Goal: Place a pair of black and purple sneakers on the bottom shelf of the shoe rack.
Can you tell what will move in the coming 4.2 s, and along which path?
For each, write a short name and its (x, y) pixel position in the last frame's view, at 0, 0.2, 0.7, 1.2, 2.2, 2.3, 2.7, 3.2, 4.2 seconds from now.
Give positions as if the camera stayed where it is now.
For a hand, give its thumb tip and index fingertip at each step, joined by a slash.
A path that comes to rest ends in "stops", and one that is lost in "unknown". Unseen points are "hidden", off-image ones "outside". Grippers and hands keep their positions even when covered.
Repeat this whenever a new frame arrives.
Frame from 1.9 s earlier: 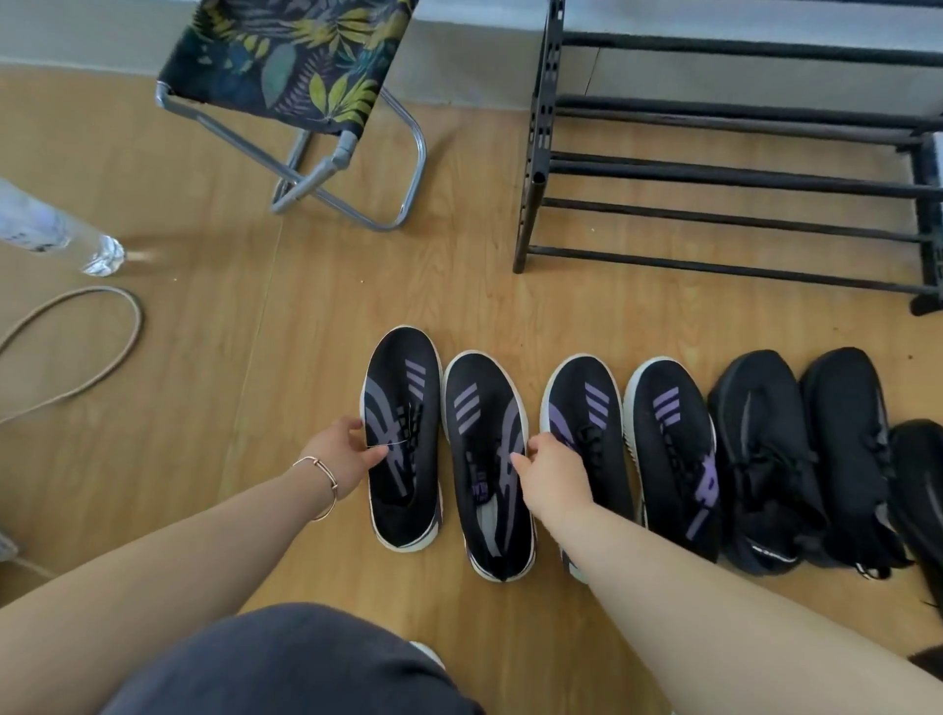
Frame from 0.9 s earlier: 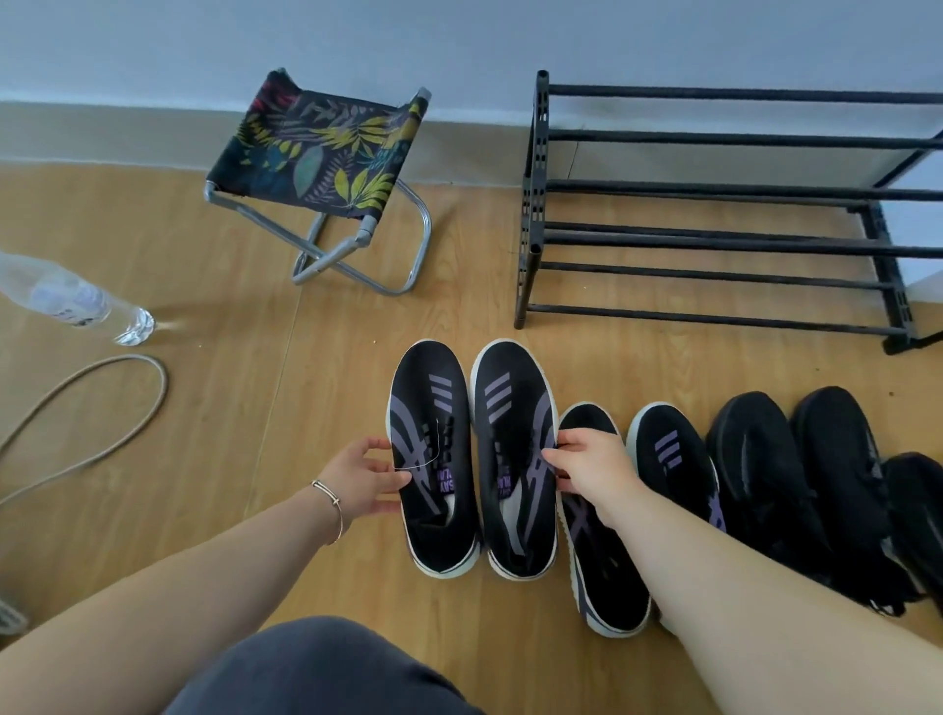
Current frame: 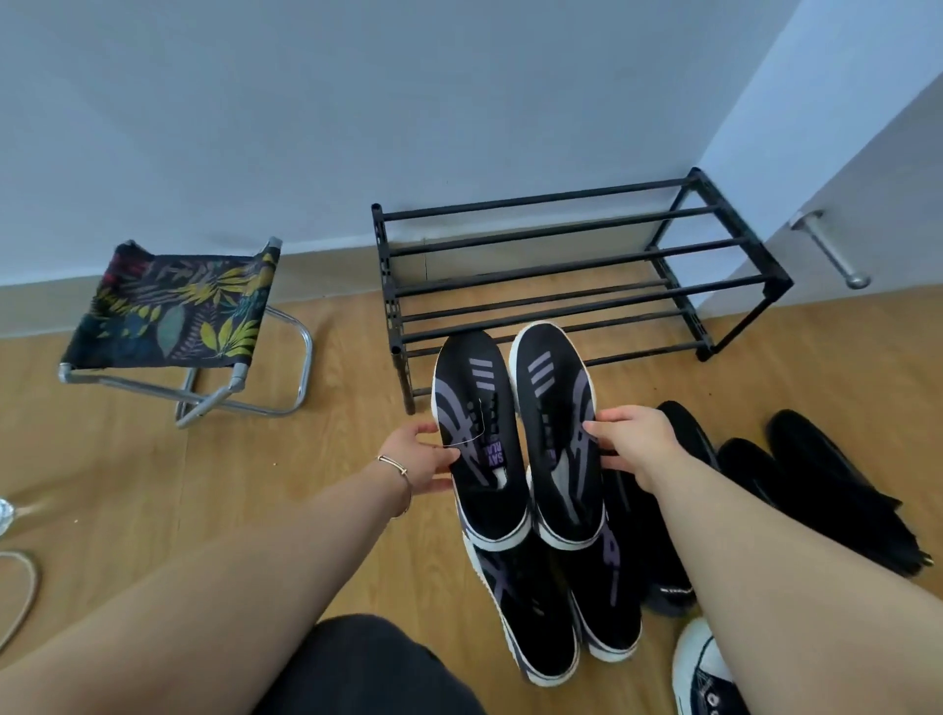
black and purple sneaker: (480, 438) (486, 425) (483, 394) (485, 381) (485, 357) (481, 341) (472, 320) (472, 331) (472, 331)
black and purple sneaker: (557, 435) (557, 418) (547, 381) (545, 372) (542, 350) (539, 334) (530, 311) (539, 328) (539, 328)
left hand: (455, 458)/(442, 430) (458, 446)/(446, 423) (451, 413)/(439, 398) (453, 413)/(434, 401) (465, 429)/(446, 419) (460, 413)/(442, 405) (441, 385)/(430, 385) (447, 400)/(431, 389) (507, 581)/(476, 575)
right hand: (585, 430)/(590, 419) (579, 425)/(584, 414) (553, 389)/(556, 382) (553, 385)/(553, 380) (551, 414)/(558, 406) (546, 399)/(551, 391) (527, 376)/(535, 368) (537, 373)/(546, 362) (618, 547)/(621, 535)

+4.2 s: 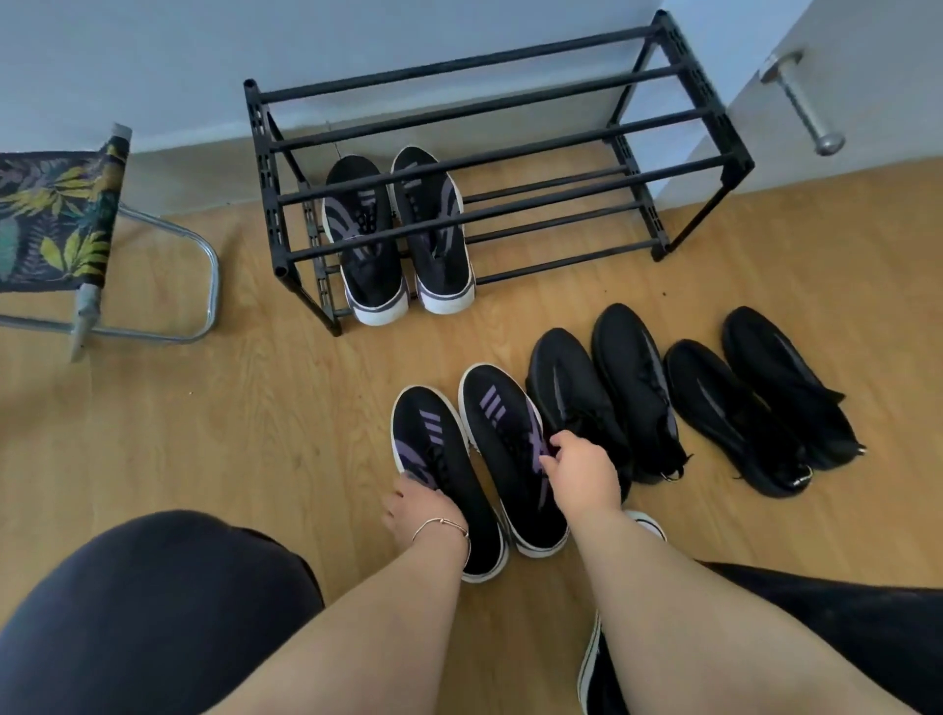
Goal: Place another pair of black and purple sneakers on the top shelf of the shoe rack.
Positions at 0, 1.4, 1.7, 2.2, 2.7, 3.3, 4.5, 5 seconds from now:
black and purple sneaker: (448, 476) (465, 401) (474, 364) (400, 236) (304, 150) (310, 157) (310, 148) (310, 148)
black and purple sneaker: (511, 458) (541, 395) (561, 363) (503, 225) (399, 136) (403, 146) (401, 133) (401, 133)
left hand: (436, 492)/(407, 488) (458, 448)/(440, 430) (460, 411)/(441, 389) (379, 285)/(364, 266) (277, 179)/(276, 174) (284, 168)/(282, 178) (504, 134)/(475, 49) (555, 334)/(542, 295)
right hand: (546, 455)/(553, 443) (565, 438)/(578, 414) (595, 410)/(597, 389) (537, 254)/(538, 241) (415, 139)/(426, 134) (438, 134)/(439, 139) (628, 128)/(640, 71) (684, 346)/(694, 317)

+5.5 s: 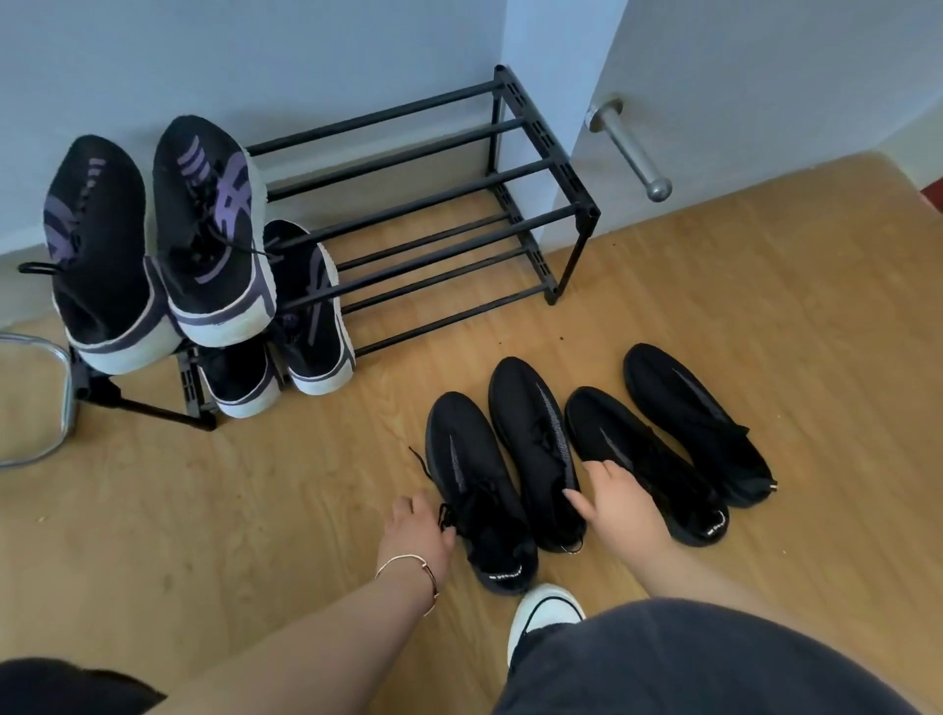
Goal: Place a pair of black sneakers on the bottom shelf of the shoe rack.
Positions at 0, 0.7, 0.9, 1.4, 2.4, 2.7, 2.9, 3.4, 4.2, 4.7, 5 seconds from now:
black sneaker: (479, 491) (473, 490) (465, 487) (449, 429) (418, 303) (416, 304) (415, 304) (402, 266) stops
black sneaker: (536, 453) (529, 459) (526, 461) (515, 408) (480, 287) (482, 287) (481, 286) (463, 247) (458, 239) stops
left hand: (450, 523)/(426, 496) (470, 537)/(444, 502) (457, 529)/(434, 495) (434, 464)/(415, 433) (407, 327)/(393, 320) (431, 360)/(410, 354) (437, 364)/(410, 354) (413, 323)/(391, 311) (414, 330)/(373, 299) (418, 345)/(383, 303) (457, 367)/(428, 301)
right hand: (567, 487)/(584, 471) (560, 510)/(567, 491) (554, 513)/(558, 496) (543, 459)/(544, 443) (516, 316)/(513, 304) (514, 343)/(517, 320) (515, 350)/(516, 320) (498, 298)/(504, 276) (505, 315)/(511, 289) (505, 345)/(527, 284) (610, 377)/(661, 290)

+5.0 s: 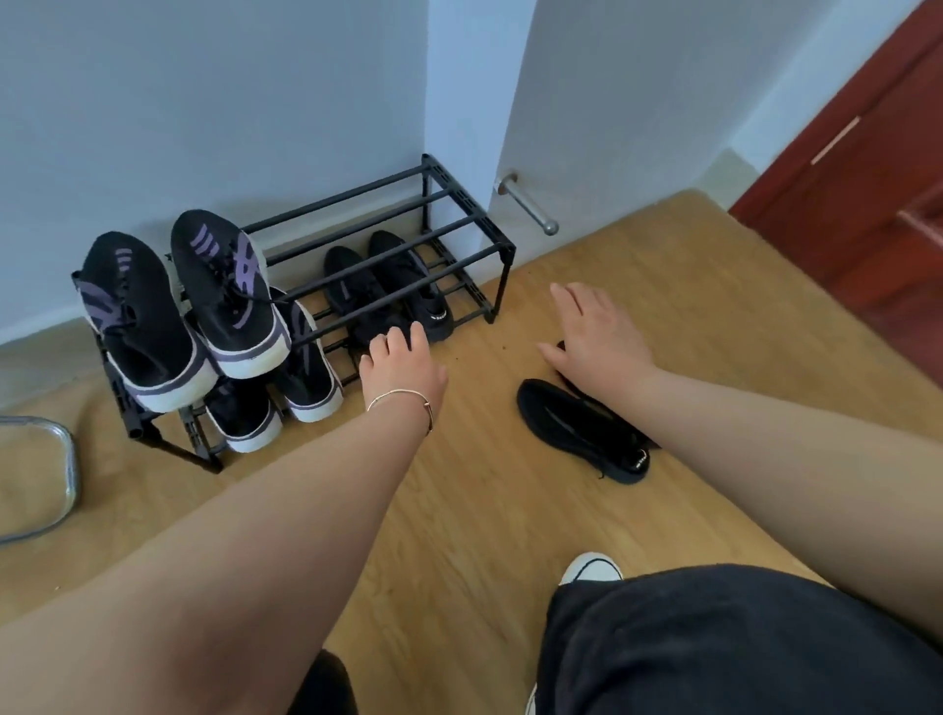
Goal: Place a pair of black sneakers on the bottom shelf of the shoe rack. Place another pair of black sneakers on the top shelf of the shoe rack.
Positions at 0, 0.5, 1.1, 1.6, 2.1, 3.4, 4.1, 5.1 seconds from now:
black sneaker: (581, 431) (581, 431) (581, 431) (581, 431) (575, 431) (455, 350) (363, 248) (359, 253)
black sneaker: (607, 408) (607, 408) (607, 408) (607, 408) (602, 398) (523, 333) (442, 224) (417, 233)
left hand: (439, 360)/(409, 319) (508, 360)/(481, 313) (566, 373)/(538, 339) (564, 424)/(539, 436) (588, 444)/(580, 446) (453, 377)/(426, 361) (355, 280)/(330, 260) (342, 246)/(328, 253)
right hand: (542, 343)/(560, 286) (632, 367)/(655, 304) (616, 376)/(630, 332) (636, 356)/(646, 362) (639, 392)/(635, 397) (561, 359)/(556, 354) (483, 251)/(477, 248) (436, 221)/(446, 245)

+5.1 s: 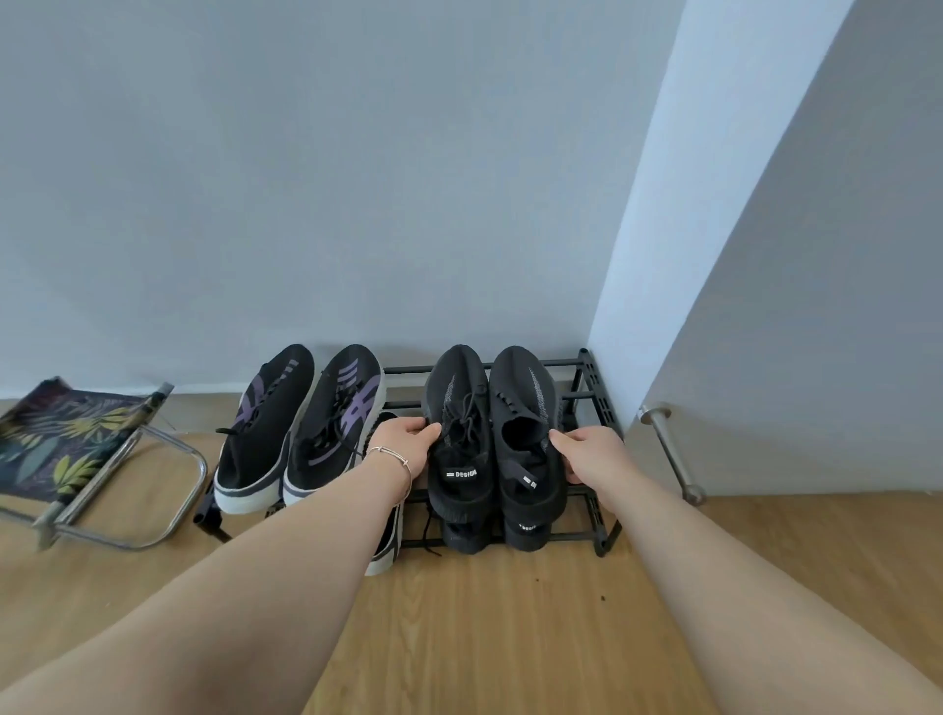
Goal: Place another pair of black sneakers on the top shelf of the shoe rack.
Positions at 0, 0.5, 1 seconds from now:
left hand: (439, 423)/(431, 421) (438, 418)/(428, 415) (439, 403)/(408, 388)
right hand: (551, 429)/(551, 459) (548, 418)/(541, 441) (554, 410)/(553, 419)

